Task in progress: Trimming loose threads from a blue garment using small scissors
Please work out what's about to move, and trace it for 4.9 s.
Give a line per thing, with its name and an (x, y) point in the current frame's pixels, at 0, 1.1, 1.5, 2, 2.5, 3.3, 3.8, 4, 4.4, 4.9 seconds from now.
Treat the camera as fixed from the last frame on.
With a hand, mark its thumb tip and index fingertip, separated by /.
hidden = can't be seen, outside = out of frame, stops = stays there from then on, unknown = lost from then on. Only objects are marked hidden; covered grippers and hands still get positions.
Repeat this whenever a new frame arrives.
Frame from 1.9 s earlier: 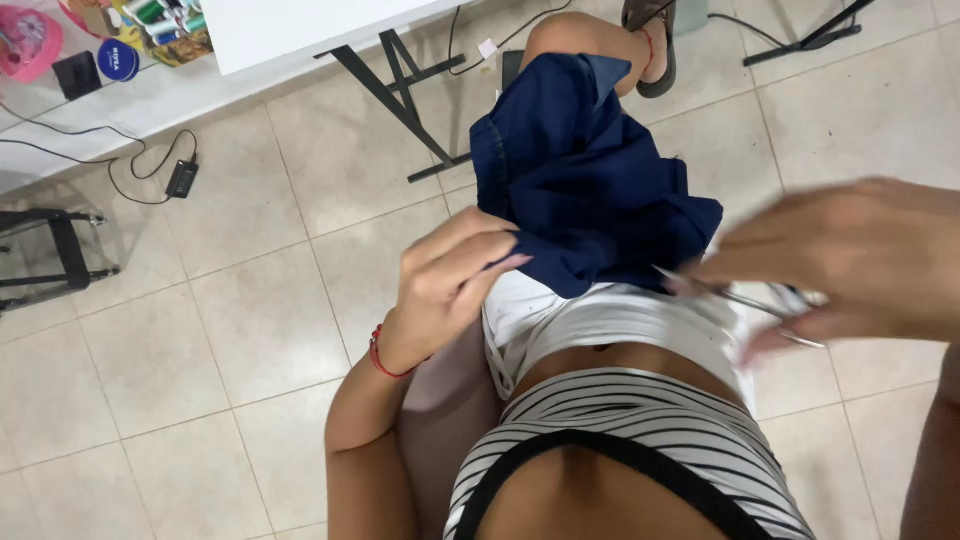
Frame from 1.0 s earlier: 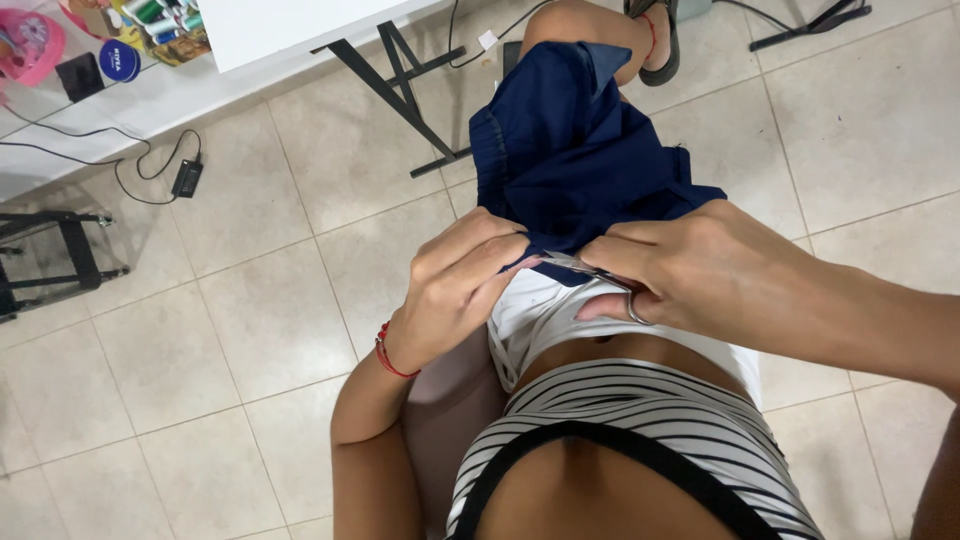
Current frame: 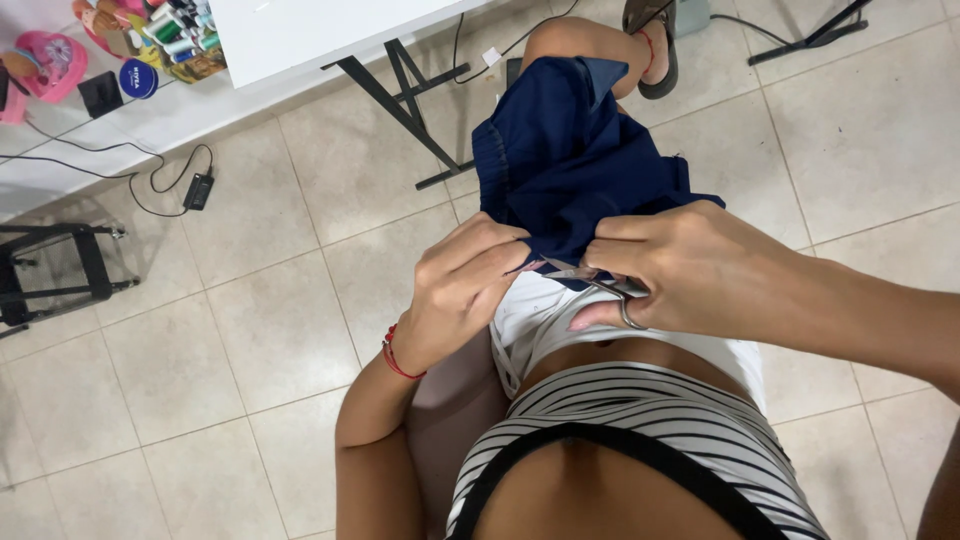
navy blue garment: (582, 168) (581, 167) (582, 168) (563, 160) (560, 168) (576, 173) (572, 161) stops
small metal scissors: (597, 280) (595, 270) (598, 274) (635, 219) (610, 175) (571, 175) (586, 257) stops
left hand: (524, 251)/(527, 256) (534, 260)/(523, 260) (535, 257)/(527, 260) (541, 260)/(536, 263) (507, 230)/(508, 239) (533, 250)/(525, 251) (520, 236)/(519, 248) (519, 236)/(516, 251) (527, 244)/(520, 257) (531, 241)/(522, 259)
right hand: (575, 332)/(592, 273) (580, 312)/(611, 271) (583, 329)/(604, 277) (580, 275)/(564, 199) (538, 207)/(556, 198) (531, 226)/(512, 187) (577, 297)/(613, 250) (576, 295)/(611, 250) (578, 292)/(590, 257) (573, 298)/(604, 254)

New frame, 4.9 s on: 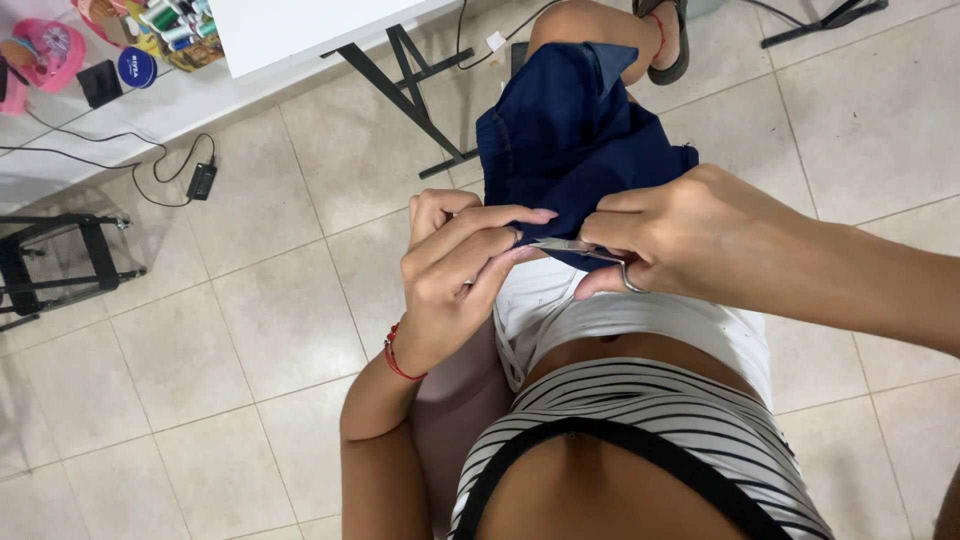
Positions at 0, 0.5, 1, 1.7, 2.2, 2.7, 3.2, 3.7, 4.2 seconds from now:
navy blue garment: (579, 153) (580, 150) (584, 152) (579, 156) (580, 155) (570, 175) (564, 166) (555, 156) (575, 156)
small metal scissors: (588, 249) (577, 250) (595, 258) (592, 251) (592, 251) (629, 184) (621, 154) (615, 198) (641, 140)
left hand: (536, 237)/(526, 255) (542, 250)/(550, 251) (527, 240)/(526, 258) (530, 242)/(526, 257) (532, 248)/(531, 256) (532, 248)/(539, 253) (505, 223)/(512, 223) (545, 243)/(525, 242) (522, 232)/(527, 244)
right hand: (579, 294)/(611, 249) (569, 275)/(624, 249) (586, 311)/(620, 256) (579, 292)/(621, 259) (584, 292)/(611, 243) (578, 257)/(557, 161) (559, 205)/(570, 182) (535, 229)/(539, 193) (574, 205)/(588, 98)

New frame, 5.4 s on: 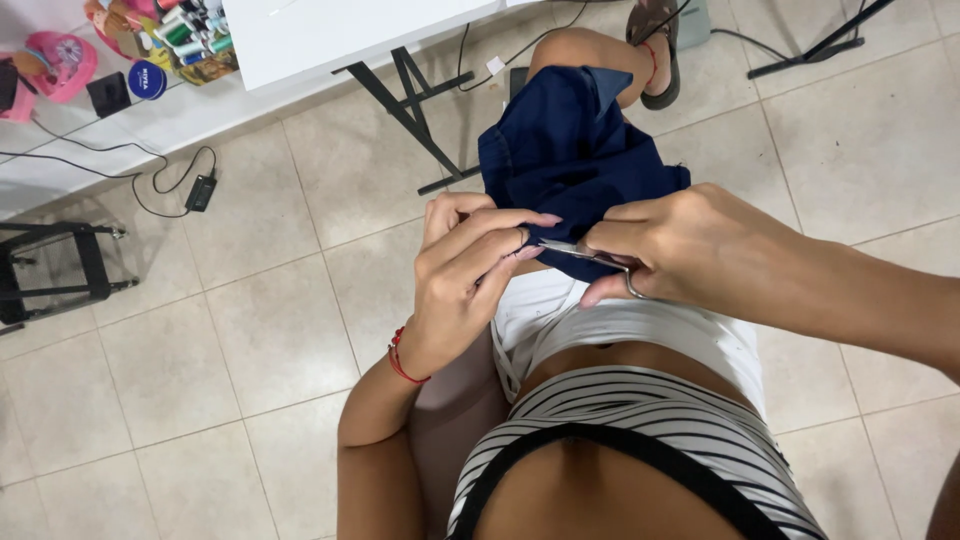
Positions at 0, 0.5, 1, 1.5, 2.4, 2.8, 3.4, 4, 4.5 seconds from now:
navy blue garment: (579, 165) (578, 167) (583, 167) (582, 168) (571, 186) (567, 179) (559, 169) (570, 174) (576, 167)
small metal scissors: (594, 256) (593, 260) (595, 260) (595, 263) (654, 190) (598, 174) (588, 197) (615, 159) (590, 261)
left hand: (536, 238)/(528, 252) (531, 240)/(529, 248) (540, 247)/(532, 254) (541, 250)/(535, 256) (530, 243)/(532, 263) (514, 235)/(523, 241) (527, 238)/(520, 244) (523, 231)/(532, 247) (514, 235)/(530, 259)
right hand: (590, 306)/(591, 255) (590, 312)/(595, 251) (590, 312)/(601, 258) (588, 306)/(612, 265) (594, 240)/(590, 178) (543, 226)/(574, 209) (540, 242)/(541, 204) (571, 243)/(570, 127) (585, 298)/(595, 249)

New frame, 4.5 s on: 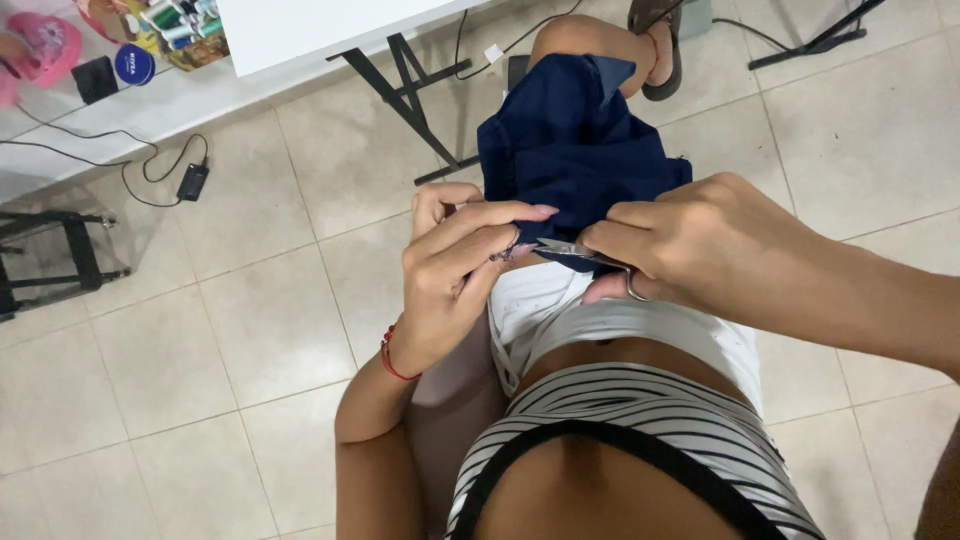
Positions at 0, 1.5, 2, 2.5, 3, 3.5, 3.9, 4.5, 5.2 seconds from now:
navy blue garment: (579, 159) (580, 159) (577, 160) (581, 159) (585, 162) (588, 147) (586, 169) (587, 188) (580, 154)
small metal scissors: (591, 255) (596, 249) (594, 248) (595, 250) (593, 252) (590, 192) (627, 165) (635, 129) (594, 259)
left hand: (515, 229)/(530, 253) (532, 237)/(539, 254) (528, 238)/(535, 257) (537, 243)/(548, 251) (528, 235)/(535, 263) (522, 239)/(539, 237) (526, 232)/(529, 232) (539, 239)/(528, 243) (530, 228)/(542, 231)
right hand: (586, 292)/(597, 243) (589, 291)/(614, 244) (586, 284)/(626, 242) (581, 269)/(638, 251) (587, 287)/(626, 249) (550, 251)/(548, 217) (557, 210)/(581, 189) (555, 176)/(569, 115) (590, 298)/(588, 244)

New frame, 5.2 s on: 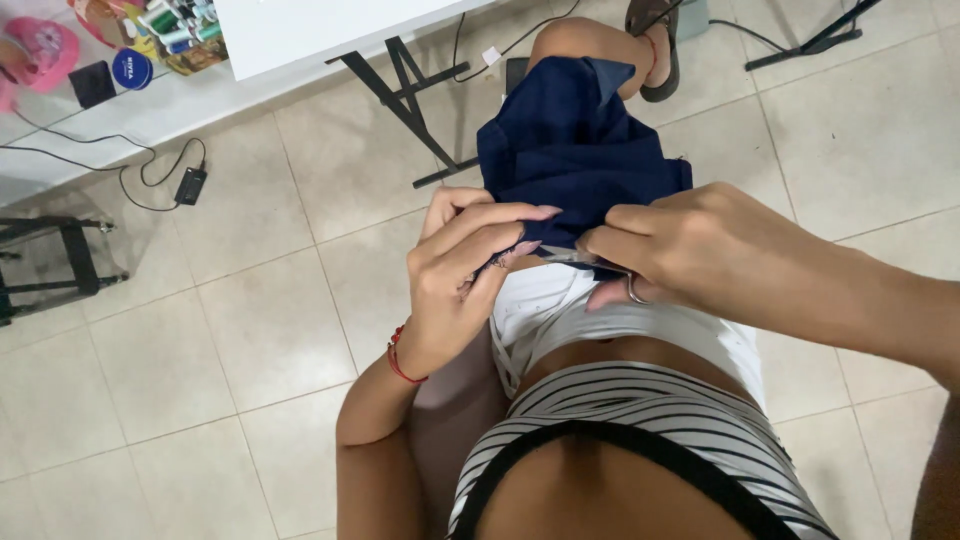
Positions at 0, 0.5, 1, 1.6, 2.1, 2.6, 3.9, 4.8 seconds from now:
navy blue garment: (579, 159) (582, 161) (582, 162) (587, 162) (588, 164) (587, 165) (579, 148) (625, 146)
small metal scissors: (594, 262) (596, 256) (596, 253) (603, 258) (603, 257) (603, 253) (609, 223) (637, 179)
left hand: (530, 233)/(542, 235) (541, 241)/(533, 253) (527, 232)/(537, 253) (526, 234)/(533, 251) (544, 241)/(541, 256) (539, 238)/(548, 251) (564, 250)/(541, 244) (596, 242)/(593, 245)
right hand: (590, 301)/(588, 247) (595, 297)/(598, 247) (588, 296)/(606, 247) (596, 303)/(612, 252) (596, 300)/(624, 252) (595, 300)/(621, 252) (544, 228)/(577, 219) (572, 203)/(587, 150)

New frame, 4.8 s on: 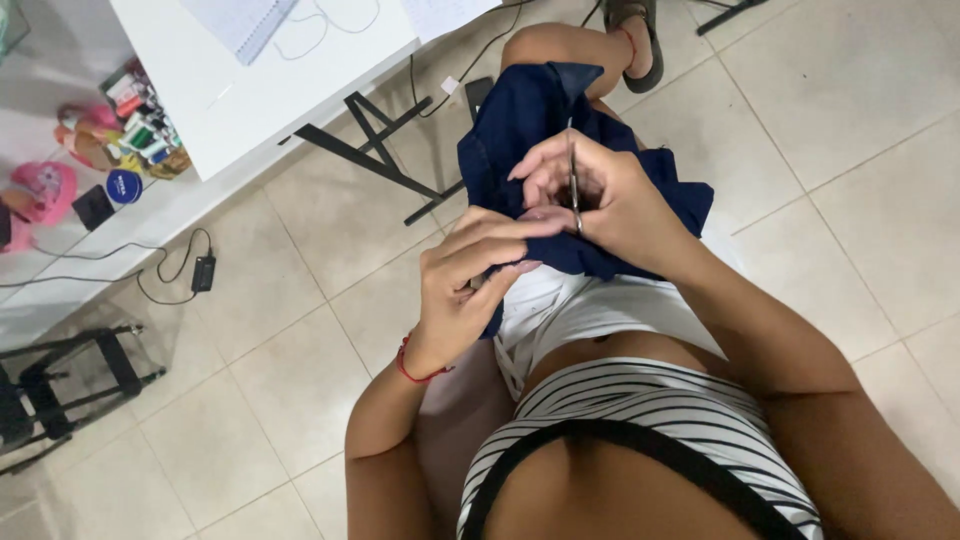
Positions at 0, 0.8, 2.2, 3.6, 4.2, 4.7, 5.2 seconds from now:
navy blue garment: (552, 156) (628, 126) (556, 161) stops
small metal scissors: (574, 183) (611, 243) (568, 247) (582, 259) (583, 249) (579, 248) (575, 250)
left hand: (546, 253)/(544, 256) (564, 197)/(582, 202) (524, 251)/(536, 245) (504, 252)/(524, 247) (514, 254)/(527, 256) (511, 255)/(527, 248) (514, 255)/(524, 255)
right hand: (520, 219)/(522, 166) (582, 278)/(601, 229) (564, 264)/(610, 252) (584, 305)/(607, 252) (579, 282)/(605, 249) stops

